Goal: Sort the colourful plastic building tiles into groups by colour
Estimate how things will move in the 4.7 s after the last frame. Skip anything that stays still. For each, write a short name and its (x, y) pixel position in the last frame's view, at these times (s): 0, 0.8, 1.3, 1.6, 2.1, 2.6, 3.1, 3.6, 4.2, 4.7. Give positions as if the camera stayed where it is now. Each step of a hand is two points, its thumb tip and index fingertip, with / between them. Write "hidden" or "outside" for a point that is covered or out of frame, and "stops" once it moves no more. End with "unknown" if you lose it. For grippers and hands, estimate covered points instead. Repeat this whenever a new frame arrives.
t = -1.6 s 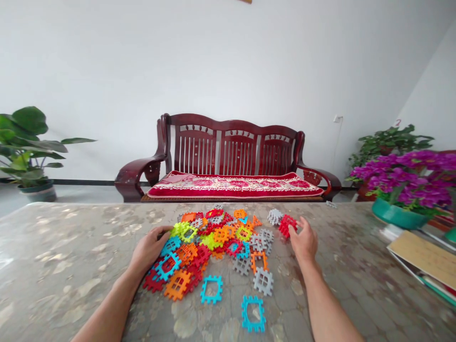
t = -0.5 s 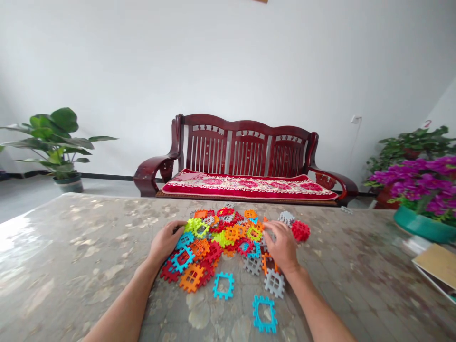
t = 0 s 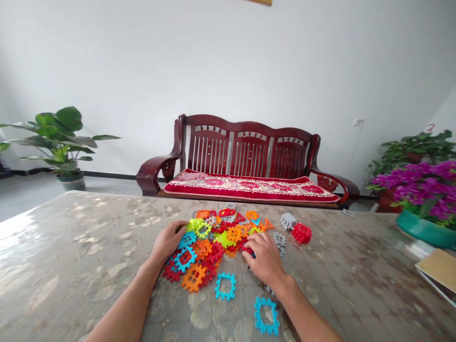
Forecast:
red plastic frame tile: (247, 248) (263, 233) (264, 235) (263, 236) (265, 229) (309, 227) (303, 229) stops
right hand: (245, 251)/(244, 251) (262, 238)/(263, 231) (263, 238)/(261, 232) (261, 238)/(260, 236) (265, 236)/(265, 228) (306, 228)/(313, 221) (301, 232)/(307, 221) (299, 232)/(308, 222) (296, 227)/(300, 217) (238, 253)/(230, 238)

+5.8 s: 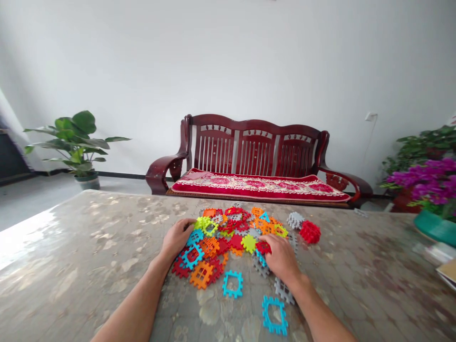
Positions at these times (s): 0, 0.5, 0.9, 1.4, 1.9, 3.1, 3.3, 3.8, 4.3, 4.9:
red plastic frame tile: hidden hidden hidden hidden (258, 239) (258, 239) (258, 239) (258, 239) (261, 238) (268, 230)
left hand: (193, 226)/(196, 223) (192, 226)/(196, 223) (190, 224)/(196, 221) (208, 214)/(213, 209) (247, 214)/(242, 204) (228, 217)/(230, 211) (203, 218)/(205, 213) (186, 228)/(188, 226) stops
right hand: (273, 253)/(258, 241) (283, 230)/(280, 228) (286, 234)/(282, 234) (286, 233)/(281, 231) (286, 233)/(279, 231) (286, 232)/(280, 231) (286, 233)/(280, 231) (286, 233)/(280, 230) (266, 239)/(260, 228) (269, 229)/(266, 224)

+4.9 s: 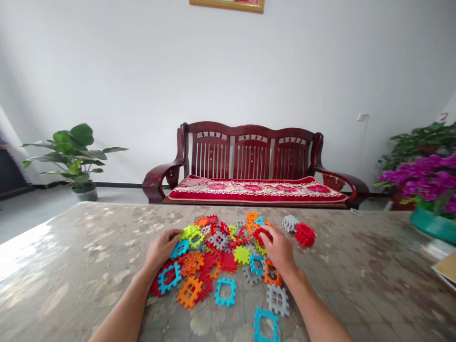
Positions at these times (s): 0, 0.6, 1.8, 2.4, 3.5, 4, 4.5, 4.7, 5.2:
red plastic frame tile: (262, 235) (273, 231) (271, 237) (275, 235) (269, 237) (271, 234) (272, 233) (271, 233) (275, 236)
right hand: (263, 234)/(260, 229) (275, 230)/(272, 228) (268, 235)/(267, 231) (271, 236)/(270, 232) (267, 238)/(268, 229) (268, 235)/(271, 227) (270, 235)/(272, 227) (268, 235)/(271, 228) (272, 237)/(275, 229)

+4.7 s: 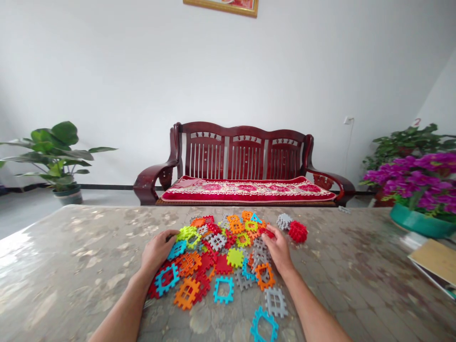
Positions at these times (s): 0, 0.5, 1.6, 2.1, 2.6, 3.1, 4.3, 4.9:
red plastic frame tile: (266, 231) (270, 234) (272, 237) (287, 247) (293, 250) stops
orange plastic frame tile: (265, 276) (265, 276) (265, 276) (265, 276) (265, 276) (265, 276) (265, 276) (267, 264)
right hand: (264, 234)/(266, 226) (267, 235)/(270, 227) (268, 239)/(271, 230) (283, 249)/(286, 238) (290, 250)/(291, 239) (293, 253)/(289, 246) (262, 267)/(257, 251) (273, 261)/(261, 248)

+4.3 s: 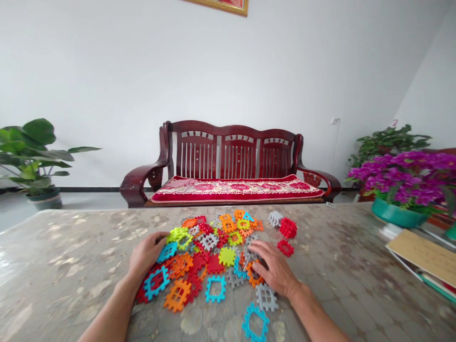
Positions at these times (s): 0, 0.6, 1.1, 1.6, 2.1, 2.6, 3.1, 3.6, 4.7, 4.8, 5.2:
orange plastic frame tile: (254, 274) (259, 261) (255, 268) (258, 271) (257, 272) (257, 272) (257, 272) (254, 270) hidden hidden hidden
blue plastic arch tile: (255, 324) (255, 324) (255, 324) (255, 324) (255, 324) (255, 324) (255, 324) (255, 324) (246, 287) (245, 284) (248, 282)
right hand: (253, 265)/(248, 249) (264, 257)/(253, 246) (259, 262)/(246, 257) (260, 262)/(248, 256) (249, 260)/(245, 241) (251, 252)/(245, 244) (259, 240)/(255, 234) (248, 277)/(249, 245) (225, 276)/(223, 256) (224, 261)/(221, 251) (221, 259)/(212, 256)

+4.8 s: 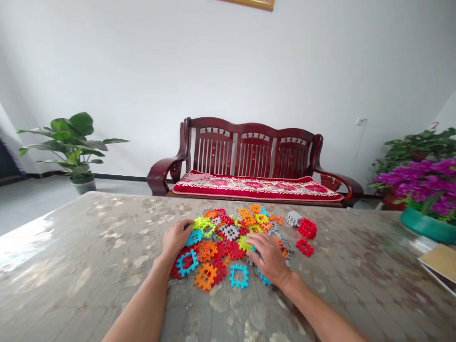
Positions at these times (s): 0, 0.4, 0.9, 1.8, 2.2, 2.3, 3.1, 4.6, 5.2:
red plastic frame tile: (305, 248) (305, 248) (305, 248) (305, 248) (305, 248) (304, 246) (303, 245) (296, 236) (295, 233)
solid red plastic tile: (237, 251) (237, 251) (236, 249) (305, 241) (305, 243) (304, 242) (303, 242) (295, 233) (294, 231)
right hand: (247, 252)/(243, 243) (243, 250)/(234, 246) (238, 255)/(236, 245) (309, 249)/(304, 235) (307, 248)/(307, 235) (303, 248)/(306, 235) (300, 246)/(302, 240) (301, 241)/(293, 238) (298, 245)/(289, 239)

